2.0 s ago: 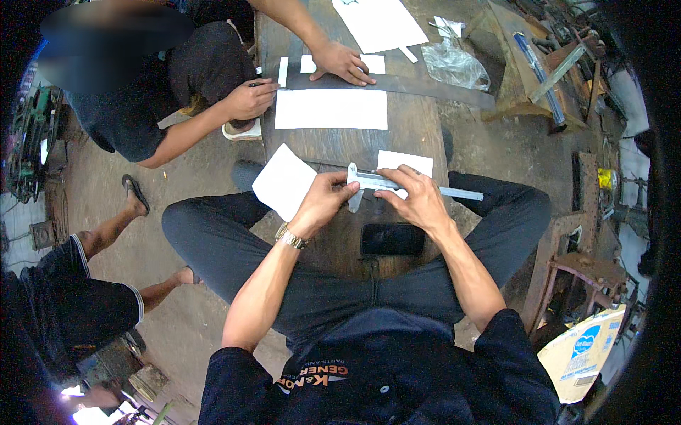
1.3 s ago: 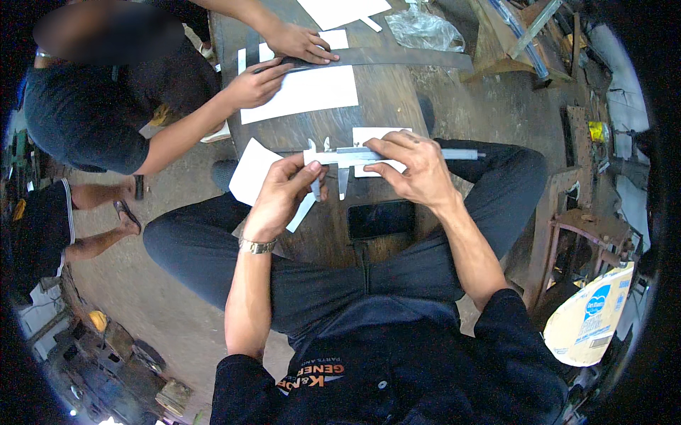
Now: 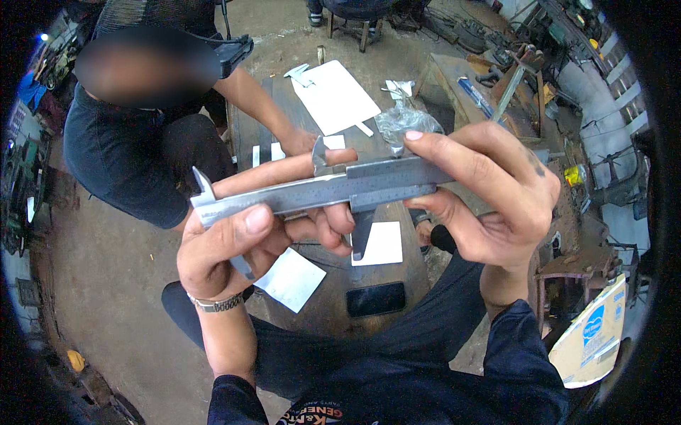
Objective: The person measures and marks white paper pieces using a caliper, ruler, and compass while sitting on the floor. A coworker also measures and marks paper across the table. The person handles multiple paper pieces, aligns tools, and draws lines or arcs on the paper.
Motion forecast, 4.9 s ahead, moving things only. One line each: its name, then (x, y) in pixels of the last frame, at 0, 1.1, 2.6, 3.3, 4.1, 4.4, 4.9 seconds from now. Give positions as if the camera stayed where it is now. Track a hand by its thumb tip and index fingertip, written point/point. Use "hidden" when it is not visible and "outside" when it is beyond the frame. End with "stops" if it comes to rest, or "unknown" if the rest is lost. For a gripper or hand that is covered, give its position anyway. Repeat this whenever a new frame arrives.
steel vernier caliper: (392, 178) (401, 187) (405, 198) (406, 202) (407, 208) (399, 205) (403, 203)
left hand: (256, 208)/(319, 153) (265, 228)/(329, 170) (239, 256)/(326, 179) (250, 266)/(326, 185) (237, 281)/(326, 201) (195, 290)/(337, 181) (204, 278)/(342, 184)
right hand: (412, 205)/(420, 137) (410, 215)/(425, 149) (445, 216)/(455, 158) (439, 213)/(454, 166) (438, 227)/(456, 170) (439, 216)/(452, 169) (439, 216)/(456, 167)

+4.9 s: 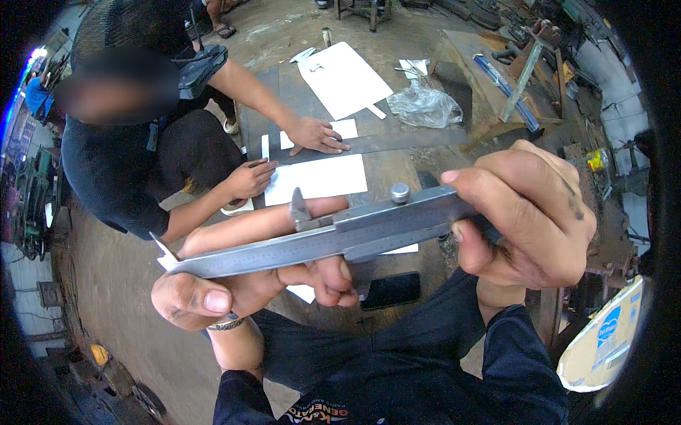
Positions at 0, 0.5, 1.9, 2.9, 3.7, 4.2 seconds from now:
steel vernier caliper: (388, 223) (389, 224) (382, 231) (383, 237) stops
left hand: (172, 308)/(324, 194) (204, 311)/(327, 211) (172, 320)/(315, 200) (173, 330)/(316, 212) stops
right hand: (438, 232)/(461, 173) (436, 236)/(457, 172) (436, 237)/(451, 177) (429, 263)/(452, 186) (426, 274)/(453, 187) (433, 249)/(456, 185)

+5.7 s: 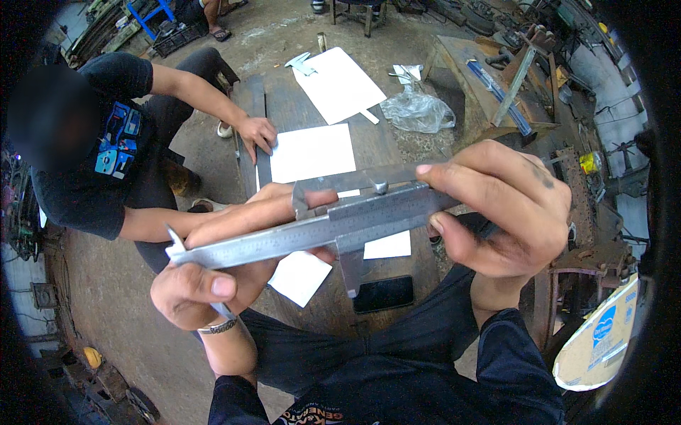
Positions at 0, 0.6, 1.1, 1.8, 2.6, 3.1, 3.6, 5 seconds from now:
steel vernier caliper: (378, 215) (395, 191) (400, 196) (407, 197) (381, 189) (350, 120) (414, 151) (455, 227)
small square white paper: (387, 244) (387, 244) (387, 244) (387, 244) (387, 244) (387, 244) (387, 244) (383, 230)
left hand: (209, 301)/(309, 197) (268, 247)/(324, 151) (293, 241)/(335, 153) (311, 242)/(348, 154) (337, 250)/(355, 154) (306, 219)/(310, 144) (378, 248)/(389, 196) (380, 267)/(388, 241)
right hand: (433, 221)/(436, 165) (412, 170)/(407, 140) (406, 176)/(410, 160) (405, 179)/(413, 163) (391, 164)/(403, 153) (448, 81)/(447, 85) (453, 95)/(437, 76) (405, 232)/(422, 215)

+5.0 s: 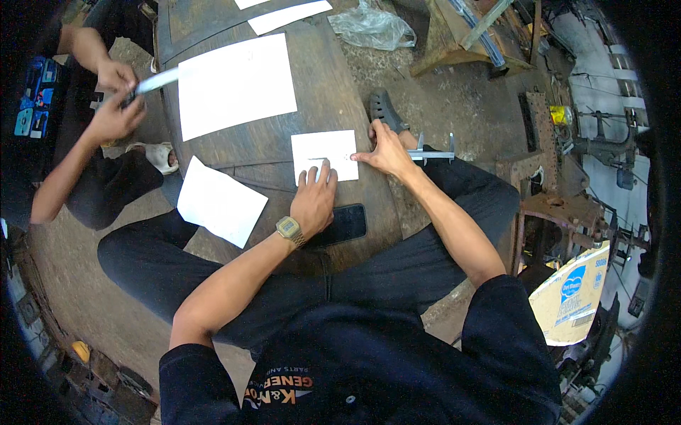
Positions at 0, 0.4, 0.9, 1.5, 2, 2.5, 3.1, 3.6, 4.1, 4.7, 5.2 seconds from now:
steel vernier caliper: (413, 154) (414, 152) (413, 152) (411, 152) (420, 157) (388, 148) (373, 143) (374, 132) (366, 140) (382, 157) (379, 159)
small square white paper: (325, 156) (325, 156) (356, 151) (312, 160) (320, 158) (317, 147) (319, 146) (322, 151) (316, 153) (332, 161) (331, 160)
left hand: (323, 200)/(331, 169) (323, 195)/(331, 166) (358, 184)/(354, 172) (314, 205)/(318, 184) (315, 200)/(325, 168) (311, 178)/(316, 157) (327, 171)/(323, 150) (322, 183)/(324, 159) (308, 195)/(316, 176) (283, 240)/(274, 211) (291, 268)/(281, 234)
right hand: (352, 158)/(372, 138) (351, 161)/(377, 129) (384, 153)/(394, 127) (351, 159)/(371, 136) (355, 150)/(376, 139) (355, 124)/(362, 123) (354, 130)/(360, 124) (344, 134)/(356, 134) (338, 140)/(348, 139) (352, 149)/(360, 144) (349, 148)/(355, 139)

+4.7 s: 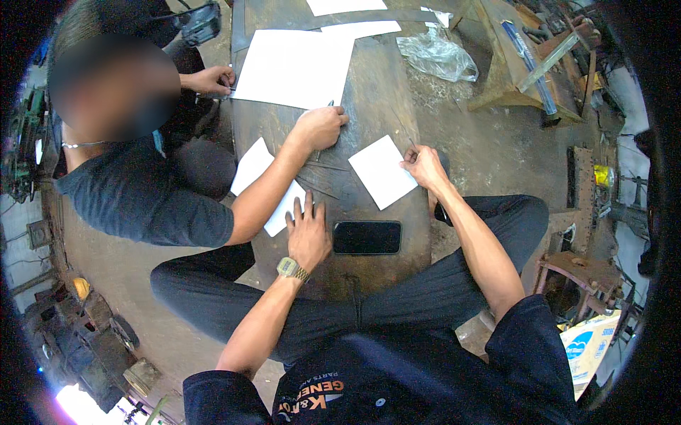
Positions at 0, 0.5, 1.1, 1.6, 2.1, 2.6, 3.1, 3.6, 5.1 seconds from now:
steel vernier caliper: (428, 177) (425, 179) (436, 189) (456, 177) (432, 220) (427, 224) (424, 224) (411, 224) (416, 228)
small square white paper: (383, 171) (382, 169) (387, 174) (387, 166) (381, 154) stops
left hand: (322, 231)/(321, 202) (322, 258)/(322, 225) (376, 215)/(382, 193) (374, 202)/(381, 179) (378, 203)/(384, 178) (374, 203)/(383, 178) stops
right hand: (403, 165)/(410, 162) (400, 163)/(407, 156) (406, 163)/(423, 150) (448, 136)/(445, 141) (412, 171)/(411, 187) (402, 174)/(402, 182) (401, 179)/(403, 183) (393, 182)/(400, 184) (396, 194)/(401, 185)

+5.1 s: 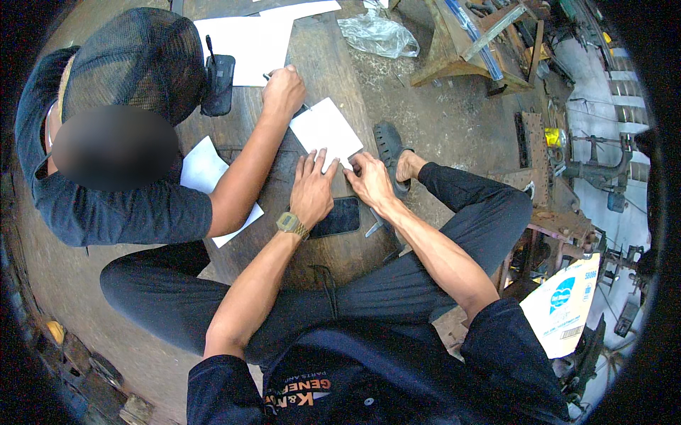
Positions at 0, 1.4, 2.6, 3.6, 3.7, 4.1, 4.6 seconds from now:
steel vernier caliper: (373, 204) (377, 198) (370, 187) (377, 198) (369, 195) (367, 189) (368, 186)
small square white paper: (326, 133) (324, 136) (316, 159) (312, 144) (321, 145) (306, 132) (266, 174)
left hand: (323, 186)/(336, 157) (323, 187)/(330, 164) (332, 148)/(339, 144) (310, 158)/(300, 147) (315, 157)/(302, 148) (291, 132)/(296, 114) (253, 157)/(270, 131)
right hand: (348, 171)/(352, 162) (350, 167)/(359, 157) (358, 160)/(362, 151) (339, 149)/(338, 125) (342, 151)/(339, 128) (339, 138)/(333, 114) (332, 185)/(299, 157)

